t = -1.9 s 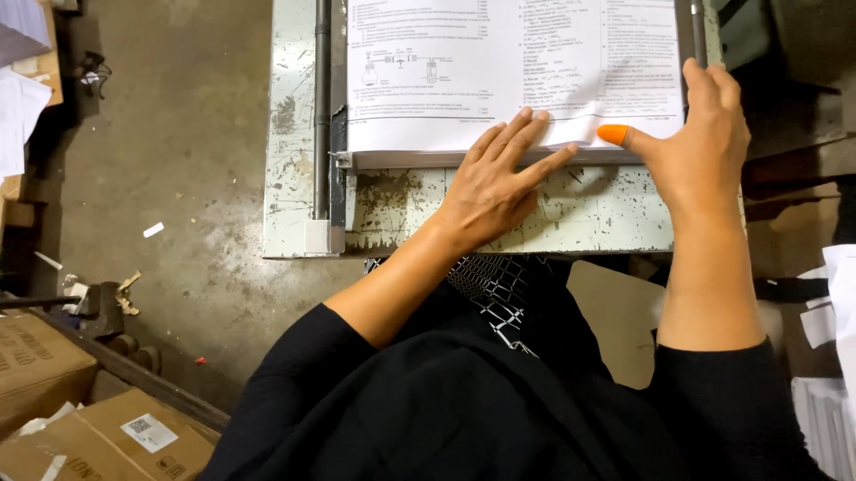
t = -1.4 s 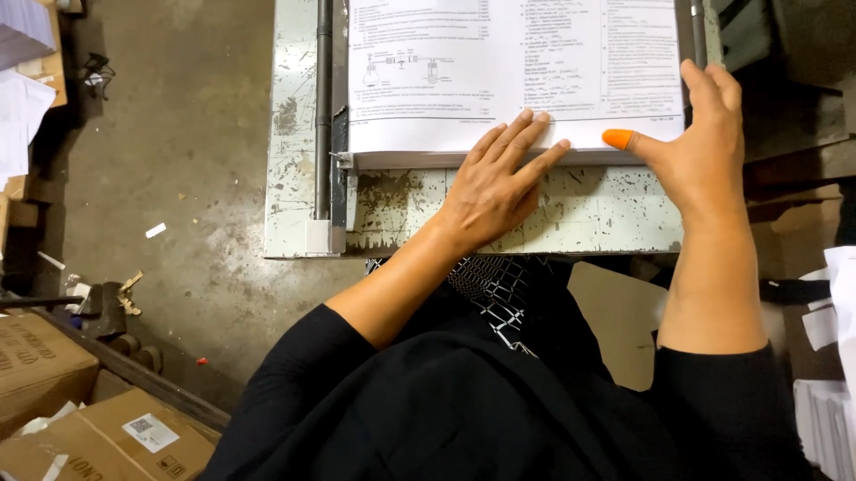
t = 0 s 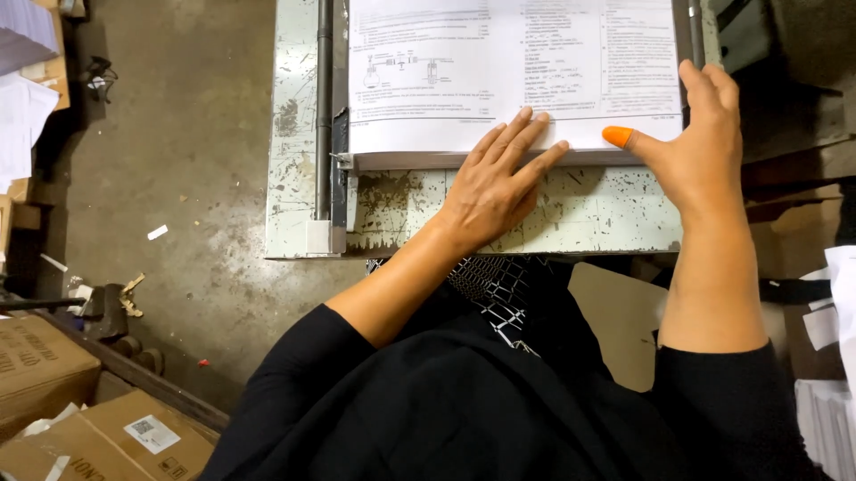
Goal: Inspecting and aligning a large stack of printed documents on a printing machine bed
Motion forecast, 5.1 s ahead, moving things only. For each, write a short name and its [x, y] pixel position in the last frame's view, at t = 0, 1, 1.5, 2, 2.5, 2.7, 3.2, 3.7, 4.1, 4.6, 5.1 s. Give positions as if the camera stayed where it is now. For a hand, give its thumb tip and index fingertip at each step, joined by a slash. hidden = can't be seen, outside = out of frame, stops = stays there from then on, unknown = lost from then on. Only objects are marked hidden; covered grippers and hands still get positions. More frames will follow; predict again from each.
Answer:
right hand: [610, 131]/[689, 66] [607, 130]/[690, 67] [610, 130]/[687, 68] [600, 131]/[692, 67] [603, 131]/[693, 66] [600, 130]/[696, 64] [602, 135]/[696, 65] [604, 131]/[688, 65] [595, 131]/[684, 65] [593, 130]/[686, 65] [604, 134]/[690, 61]

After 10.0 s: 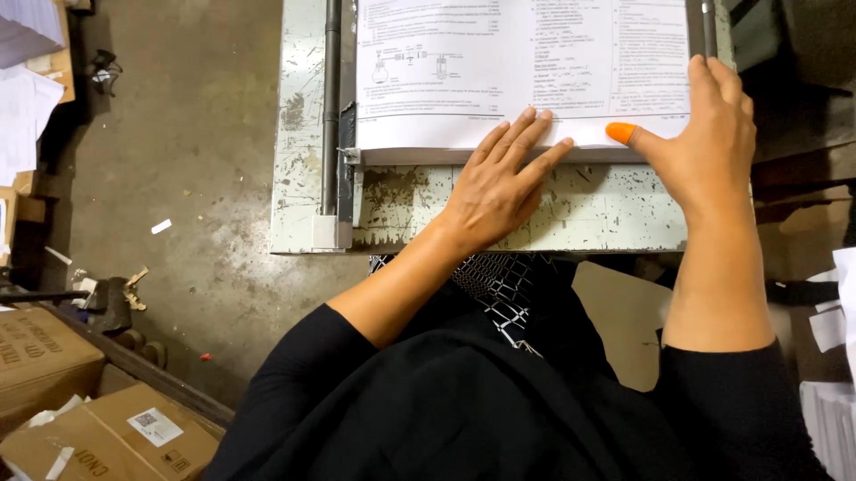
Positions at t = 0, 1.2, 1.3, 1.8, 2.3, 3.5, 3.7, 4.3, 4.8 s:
stack of printed paper sheets: [523, 73] [522, 73] [523, 71] [534, 28] [537, 24] [532, 44] stops

